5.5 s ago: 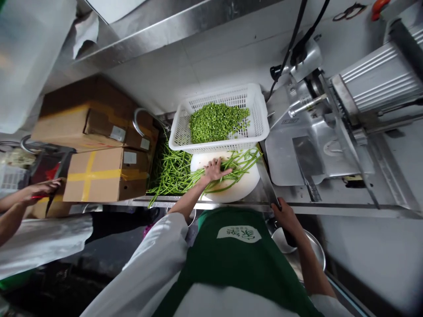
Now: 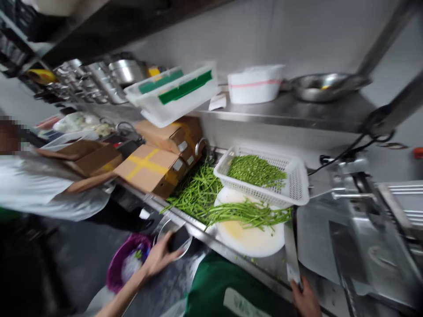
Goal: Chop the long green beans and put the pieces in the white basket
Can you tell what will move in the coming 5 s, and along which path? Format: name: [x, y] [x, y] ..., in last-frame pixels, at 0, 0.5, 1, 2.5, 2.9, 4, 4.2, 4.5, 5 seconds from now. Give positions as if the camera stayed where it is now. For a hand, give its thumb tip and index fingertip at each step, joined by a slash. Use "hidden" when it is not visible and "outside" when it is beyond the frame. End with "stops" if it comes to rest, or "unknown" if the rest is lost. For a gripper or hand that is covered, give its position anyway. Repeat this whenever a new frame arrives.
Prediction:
steel cleaver with black handle: hidden hidden [290, 249] [290, 252] [296, 251] [304, 269] [302, 262] [299, 256] [284, 240]
bunch of long green beans: [248, 214] [248, 214] [248, 214] [258, 214] [245, 214] [247, 214] [247, 216] [245, 215] [242, 214]
smartphone: hidden [230, 202] [239, 195] [279, 110] [279, 110] [279, 110] [279, 110] hidden hidden

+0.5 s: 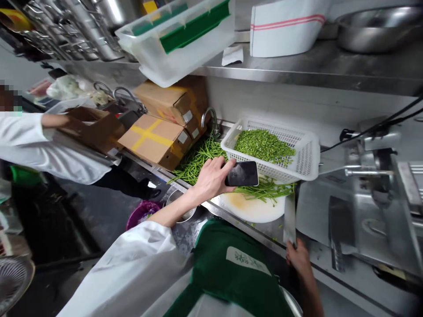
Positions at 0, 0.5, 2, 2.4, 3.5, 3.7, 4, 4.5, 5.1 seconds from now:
steel cleaver with black handle: hidden [290, 219] [290, 221] [296, 220] [300, 235] [299, 229] [298, 224] [286, 211] [285, 211]
bunch of long green beans: [259, 188] [259, 188] [264, 187] [249, 188] [251, 188] [251, 189] [249, 189] [246, 188] [243, 186]
smartphone: [241, 173] [251, 166] [318, 60] [318, 60] [318, 60] [318, 60] hidden hidden hidden
left hand: [235, 187]/[234, 163] [245, 180]/[244, 154] [270, 185]/[270, 185] [256, 194]/[261, 186] [273, 203]/[279, 195] [249, 199]/[260, 183] [248, 197]/[253, 182] [252, 187]/[256, 184] [244, 178]/[248, 175]

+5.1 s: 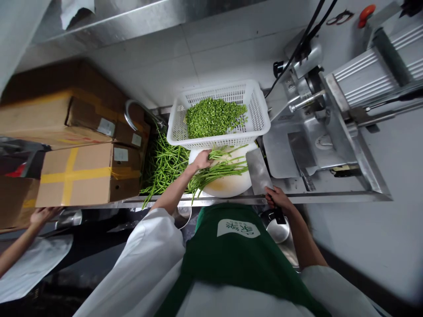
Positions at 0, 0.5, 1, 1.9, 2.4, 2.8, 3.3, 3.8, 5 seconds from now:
steel cleaver with black handle: [258, 172] [283, 180] [279, 179] [274, 178] [273, 178] [266, 176] [262, 176] [261, 172] [249, 165]
bunch of long green beans: [215, 169] [230, 164] [229, 163] [221, 168] [220, 168] [214, 171] [215, 172] [211, 173] [208, 175]
left hand: [212, 161]/[214, 156] [242, 169]/[243, 150] [242, 164]/[243, 154] [212, 164]/[211, 168] [235, 174]/[228, 156] [229, 179]/[225, 158] [236, 169]/[238, 161] [222, 181]/[217, 160] [215, 177]/[215, 164]
right hand: [262, 187]/[269, 192] [281, 200]/[288, 208] unknown

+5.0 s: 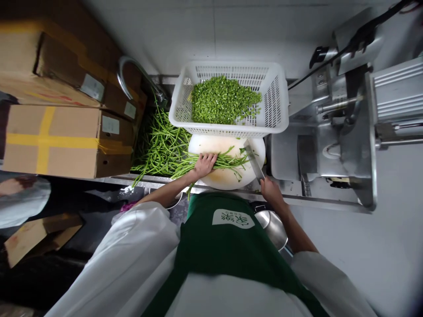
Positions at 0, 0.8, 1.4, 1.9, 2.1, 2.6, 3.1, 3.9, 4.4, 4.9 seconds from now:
steel cleaver with black handle: [254, 161] [248, 162] [247, 161] [247, 160] [249, 160] [242, 159] [243, 157] stops
left hand: [216, 168]/[217, 154] [214, 165]/[215, 153] [211, 164]/[215, 154] [229, 166]/[225, 151] [229, 165]/[226, 154] [229, 165]/[227, 155] [237, 166]/[239, 164] [221, 151]/[222, 150] [222, 165]/[224, 164] [230, 169]/[228, 152]
right hand: [262, 180]/[262, 182] [256, 180]/[256, 180] [254, 179]/[254, 180] [256, 179]/[257, 177] [260, 182]/[261, 181] [253, 178]/[254, 176] stops

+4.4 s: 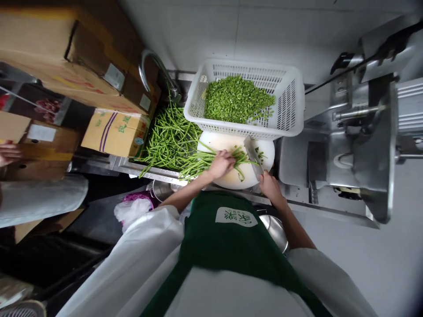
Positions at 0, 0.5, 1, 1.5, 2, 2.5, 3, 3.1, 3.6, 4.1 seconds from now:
left hand: [230, 163]/[232, 163] [237, 169]/[236, 152] [236, 171]/[246, 160] [238, 160]/[239, 158] [230, 154]/[229, 154] [235, 161]/[236, 160] [228, 164]/[228, 164] [230, 163]/[231, 162] [240, 158]/[241, 159] [229, 147]/[227, 144]

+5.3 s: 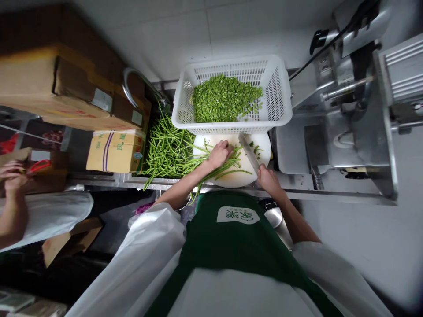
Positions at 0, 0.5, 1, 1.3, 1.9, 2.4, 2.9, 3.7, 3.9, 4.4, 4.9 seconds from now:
steel cleaver with black handle: [249, 154] [250, 155] [245, 159] [244, 154] [240, 155] [237, 154] [235, 155] [236, 157] [237, 157] [236, 155] [232, 155]
left hand: [234, 154]/[233, 147] [229, 165]/[226, 148] [228, 165]/[227, 153] [227, 164]/[227, 153] [223, 169]/[217, 151] [222, 169]/[219, 155] [222, 169]/[220, 155] [225, 166]/[220, 153] [227, 165]/[218, 149] [222, 172]/[215, 156] [223, 170]/[217, 157]
right hand: [258, 172]/[259, 171] [259, 174]/[259, 174] [255, 179]/[256, 177] [253, 173]/[254, 172] [250, 174]/[252, 173] [247, 174]/[249, 173] [244, 175]/[245, 174] [245, 173]/[247, 173] [246, 174]/[249, 174] [247, 175]/[249, 175] [243, 173]/[245, 172]

